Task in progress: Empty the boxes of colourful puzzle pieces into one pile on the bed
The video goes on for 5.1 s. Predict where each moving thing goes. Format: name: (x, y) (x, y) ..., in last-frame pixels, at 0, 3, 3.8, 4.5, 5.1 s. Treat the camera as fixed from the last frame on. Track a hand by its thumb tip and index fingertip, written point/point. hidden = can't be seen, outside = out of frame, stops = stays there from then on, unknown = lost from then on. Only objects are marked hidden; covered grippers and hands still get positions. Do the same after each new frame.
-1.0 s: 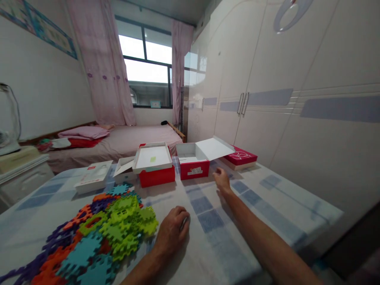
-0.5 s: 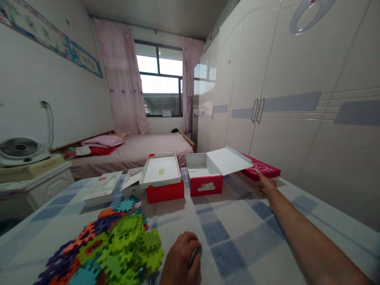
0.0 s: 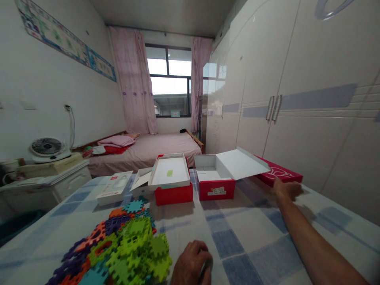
magenta box lid: hidden hidden (228, 169) (222, 179) (222, 179)
shallow beige box tray: (267, 184) (267, 184) (267, 184) (294, 204) outside
bunch of yellow puzzle pieces: hidden hidden (264, 176) (290, 199) (273, 220)
left hand: (202, 270)/(212, 263) (202, 268)/(212, 262) (204, 270)/(214, 263) (207, 269)/(215, 266) (217, 270)/outside

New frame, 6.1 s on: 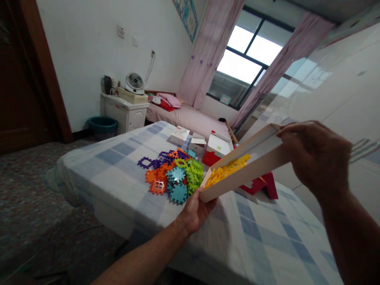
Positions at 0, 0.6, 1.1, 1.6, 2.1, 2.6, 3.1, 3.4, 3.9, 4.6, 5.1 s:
shallow beige box tray: (243, 165) (215, 146) (230, 147) (319, 201) (351, 206) (367, 252) (374, 271) (329, 222) (310, 205) stops
bunch of yellow puzzle pieces: (227, 170) (204, 166) (196, 177) (196, 177) (196, 177) (196, 177) (196, 177) (196, 177) (196, 177) (196, 177) (203, 183)
pile of multicoloured puzzle pieces: (172, 174) (172, 174) (172, 174) (172, 174) (172, 174) (172, 174) (172, 174) (172, 174) (172, 174) (176, 175) (185, 178)
left hand: (202, 186)/(207, 183) (201, 182)/(210, 182) (208, 186)/(215, 185) (214, 197)/(217, 192) (214, 183)/(218, 181) (224, 194)/(227, 197) (226, 203)/(226, 203) (229, 209)/(226, 209) (232, 213)/(235, 212) (173, 166)/(165, 156) (195, 173)/(193, 159)
right hand: (288, 135)/(281, 135) (249, 109)/(242, 110) (267, 118)/(260, 119) (337, 235)/(337, 225) (316, 204)/(311, 206) unknown

